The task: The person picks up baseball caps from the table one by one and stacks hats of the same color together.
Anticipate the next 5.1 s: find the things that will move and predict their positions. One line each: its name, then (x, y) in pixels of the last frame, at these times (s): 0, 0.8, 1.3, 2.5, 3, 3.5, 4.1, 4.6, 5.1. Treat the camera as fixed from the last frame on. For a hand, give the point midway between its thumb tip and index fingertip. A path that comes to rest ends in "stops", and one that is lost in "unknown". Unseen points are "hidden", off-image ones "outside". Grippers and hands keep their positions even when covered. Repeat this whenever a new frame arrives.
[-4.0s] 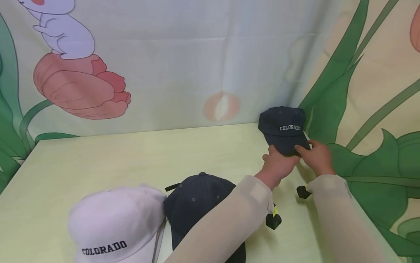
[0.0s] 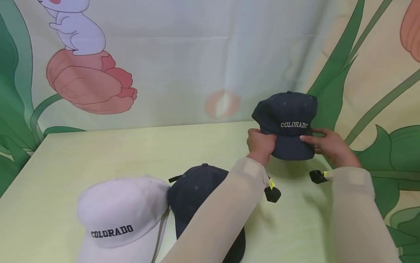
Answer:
navy Colorado baseball cap: (287, 125) (279, 107) (258, 109) (214, 163) (210, 187) (211, 199) (209, 212) (210, 217) (210, 220)
left hand: (257, 134) (244, 118) (222, 117) (178, 162) (176, 183) (178, 193) (177, 209) (182, 219) (179, 225)
right hand: (291, 132) (285, 119) (267, 121) (223, 165) (220, 185) (221, 196) (220, 209) (222, 217) (222, 222)

